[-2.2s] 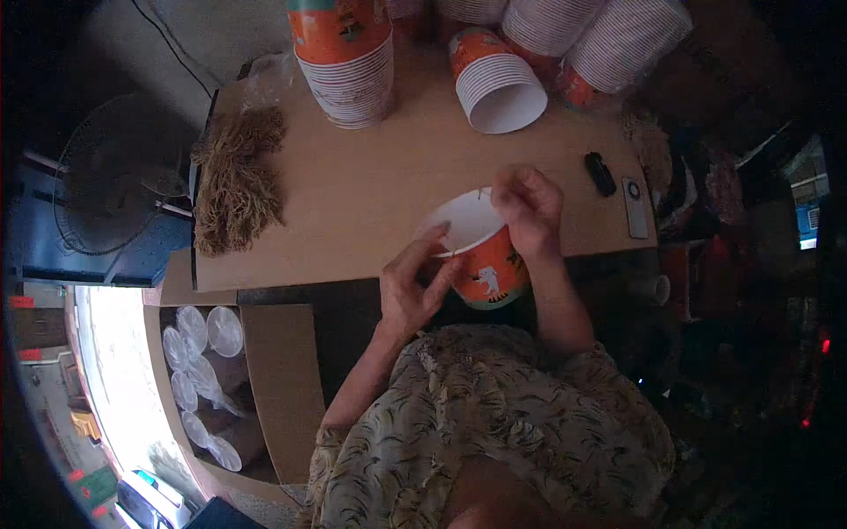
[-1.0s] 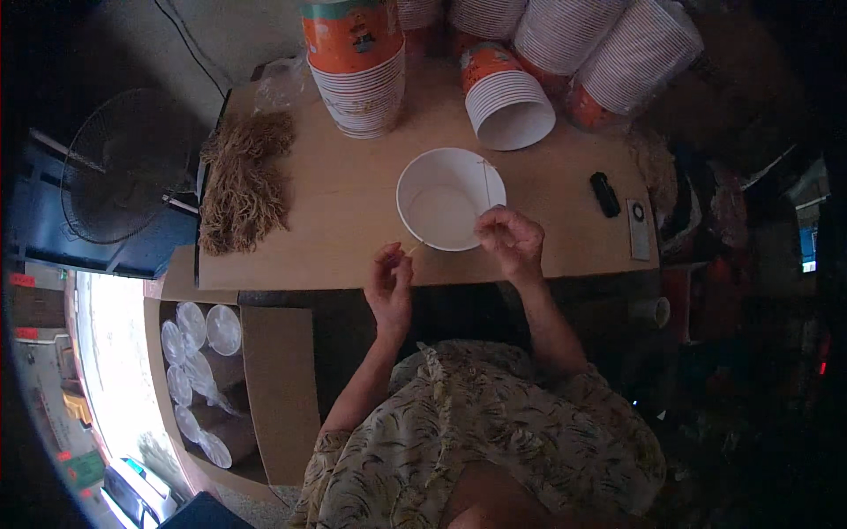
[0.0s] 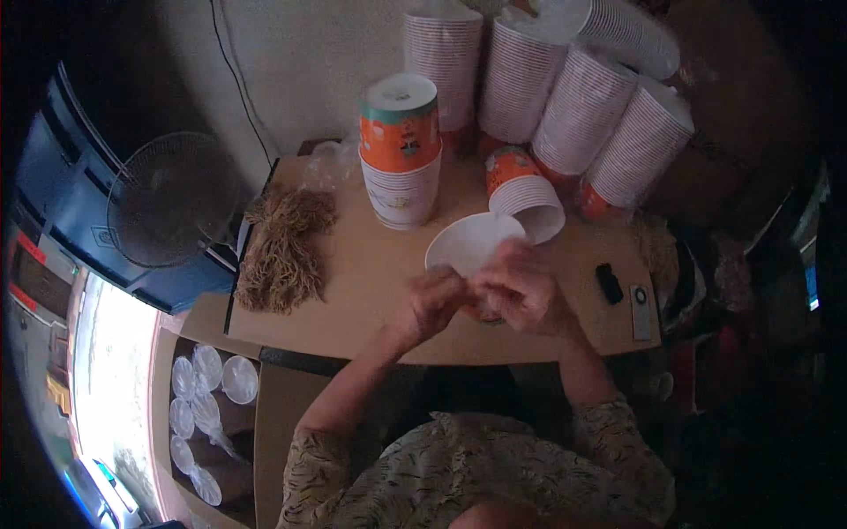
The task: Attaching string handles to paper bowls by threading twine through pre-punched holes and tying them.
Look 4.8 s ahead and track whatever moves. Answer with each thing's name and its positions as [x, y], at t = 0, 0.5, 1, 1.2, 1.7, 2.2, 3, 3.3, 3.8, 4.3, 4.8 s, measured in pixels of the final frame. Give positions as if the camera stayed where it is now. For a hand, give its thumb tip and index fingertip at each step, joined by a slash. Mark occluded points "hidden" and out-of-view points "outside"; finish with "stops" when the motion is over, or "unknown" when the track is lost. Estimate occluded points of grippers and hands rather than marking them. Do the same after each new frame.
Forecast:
orange printed paper bowl: [476, 258] [444, 78] [416, 79] [394, 96] [427, 131] [398, 129] stops
orange printed paper bowl: [533, 222] [533, 222] [533, 222] [533, 222] [531, 222] [529, 221] [532, 232] [515, 276] [466, 319] [449, 336] [446, 340]
left hand: [463, 297]/[469, 287] [376, 78]/[376, 73] [338, 77]/[342, 78] [335, 95]/[345, 92] [389, 163]/[391, 168] [493, 239]/[487, 233] [508, 246]/[507, 231] [464, 278]/[462, 272] [412, 322]/[419, 321] [407, 340]/[420, 333] [402, 343]/[416, 333]
right hand: [486, 303]/[481, 284] [463, 146]/[503, 33] [412, 55]/[432, 14] [365, 74]/[386, 29] [390, 107]/[422, 75] [558, 193]/[558, 181] [560, 232]/[567, 225] [553, 301]/[552, 247] [472, 337]/[489, 281] [450, 367]/[474, 310] [441, 377]/[465, 322]

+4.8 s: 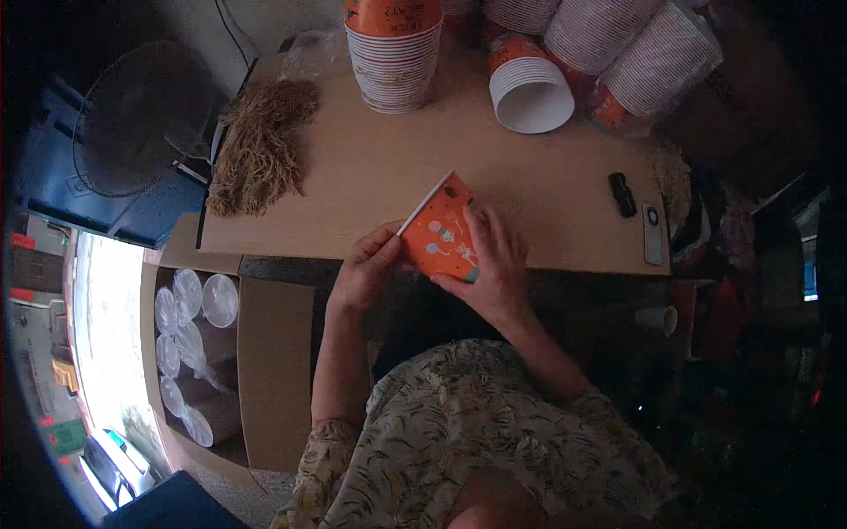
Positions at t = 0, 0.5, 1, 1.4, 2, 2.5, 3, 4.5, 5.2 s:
orange printed paper bowl: [446, 233] [440, 237] [440, 231] [440, 231] [440, 228] [432, 173] stops
left hand: [393, 235]/[410, 224] [399, 241]/[409, 226] [403, 241]/[412, 227] [412, 244]/[419, 228] [416, 245]/[423, 227] [420, 220]/[427, 212] [295, 174]/[289, 174] [429, 302]/[429, 299] [448, 299]/[442, 295]
right hand: [440, 279]/[471, 209] [434, 292]/[450, 227] [433, 273]/[452, 210] [427, 266]/[434, 218] [434, 264]/[439, 228] [442, 248]/[474, 197] [455, 254]/[471, 220] [462, 300]/[465, 302] [462, 292]/[455, 290]

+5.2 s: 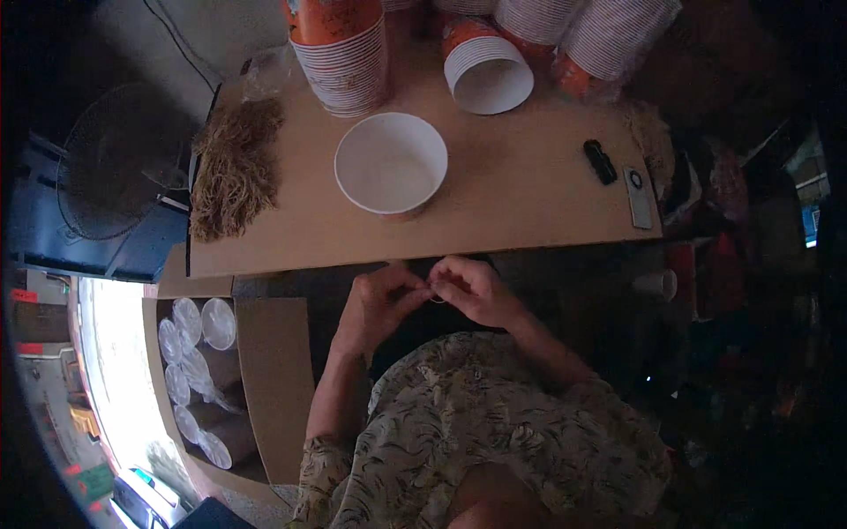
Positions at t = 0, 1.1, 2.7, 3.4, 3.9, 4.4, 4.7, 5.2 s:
orange printed paper bowl: [390, 165] [400, 179] [388, 190] [390, 188] [392, 186] [402, 190] [405, 187] [396, 182]
piece of brown twine: [434, 296] [446, 297] [444, 297] [446, 297] [447, 296] [453, 291] [446, 297] [446, 284]
left hand: [425, 292]/[419, 289] [395, 258]/[395, 230] [381, 267]/[382, 252] [380, 268]/[383, 250] [384, 269]/[386, 248] [386, 261]/[390, 246] [387, 253]/[389, 241] [399, 241]/[398, 223]
right hand: [438, 283]/[433, 282] [447, 244]/[454, 243] [407, 243]/[418, 241] [412, 237]/[419, 234] [412, 240]/[419, 236] [415, 245]/[416, 243] [427, 256]/[423, 248] [424, 237]/[428, 232]

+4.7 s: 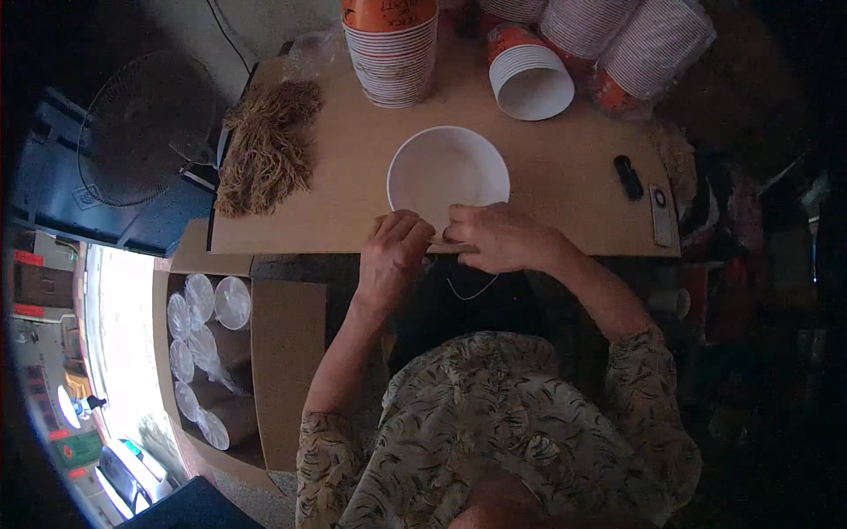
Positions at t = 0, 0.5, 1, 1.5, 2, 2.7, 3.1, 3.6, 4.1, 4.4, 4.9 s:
orange printed paper bowl: [447, 181] [440, 175] [428, 175] [468, 191] [468, 200] [464, 205] [483, 297] [468, 303] stops
piece of brown twine: [478, 292] [480, 279] [467, 259] [441, 166] [452, 144] [443, 148] [445, 207] [448, 212] [458, 219] [459, 223] [468, 225]
left hand: [424, 244]/[429, 232] [439, 232]/[440, 215] [436, 223]/[432, 196] [437, 203]/[425, 178] [431, 217]/[435, 212] [431, 216]/[430, 206] [438, 289]/[440, 282] [422, 296]/[425, 288] [429, 304]/[430, 291] [437, 308]/[438, 297] [433, 304]/[438, 298]
right hand: [463, 251]/[459, 242] [463, 231]/[467, 227] [477, 184]/[473, 166] [464, 204]/[467, 179] [454, 218]/[457, 211] [453, 225]/[455, 217] [459, 293]/[463, 286] [445, 291]/[446, 287] [451, 284]/[452, 282] [448, 279]/[449, 276] [447, 273]/[449, 269]

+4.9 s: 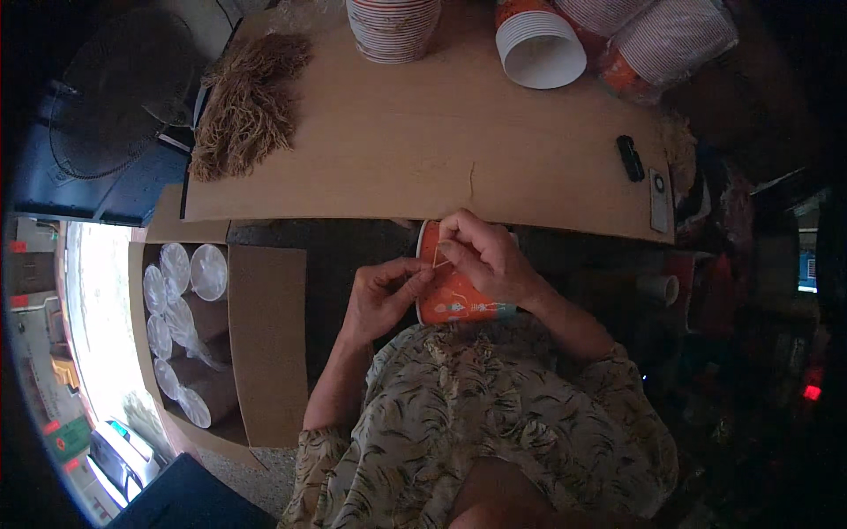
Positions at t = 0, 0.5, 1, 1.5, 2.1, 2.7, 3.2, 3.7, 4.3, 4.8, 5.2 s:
piece of brown twine: [471, 193] [479, 193] [479, 191] [479, 192] [479, 191] [441, 249] [444, 252] [446, 253] [447, 252] [445, 239] [446, 248]
left hand: [427, 277]/[432, 271] [427, 273]/[430, 262] [427, 271]/[435, 259] [431, 261]/[422, 246] [429, 261]/[430, 254] [435, 263]/[436, 255] [433, 261]/[427, 251] [432, 260]/[428, 251] [433, 257]/[432, 242] [430, 251]/[427, 245] [426, 248]/[429, 249]
right hand: [446, 245]/[449, 241] [443, 241]/[443, 243] [443, 240]/[445, 243] [441, 239]/[444, 242] [444, 246]/[453, 249] [440, 237]/[441, 241] [438, 244]/[441, 248] [442, 241]/[449, 245] [445, 246]/[449, 247] [451, 232]/[454, 232] [451, 263]/[455, 246]

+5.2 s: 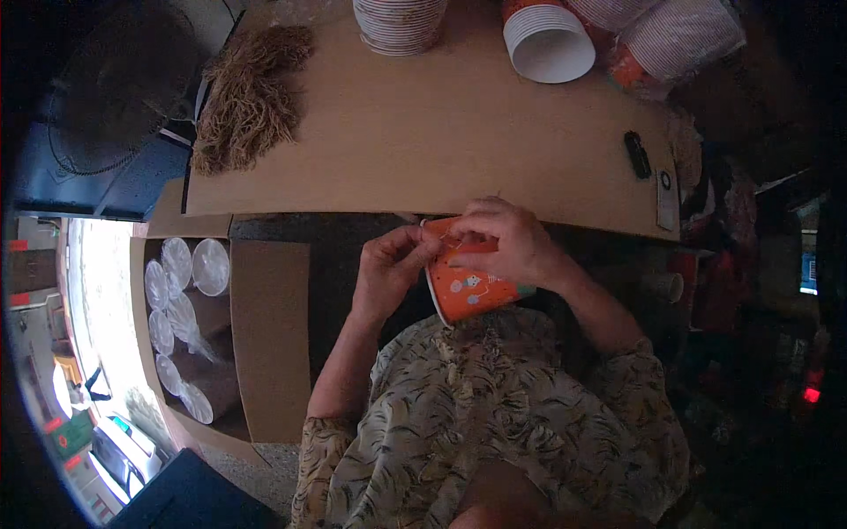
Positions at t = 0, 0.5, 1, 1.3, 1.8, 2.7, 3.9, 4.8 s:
piece of brown twine: [453, 242] [497, 197] [496, 197] [496, 194] stops
right hand: [459, 258]/[462, 240] [458, 248]/[464, 241] [456, 244]/[461, 240] [456, 241]/[460, 237] [459, 240]/[463, 240] [461, 243]/[458, 235] [461, 246]/[462, 231] [462, 238]/[461, 233]

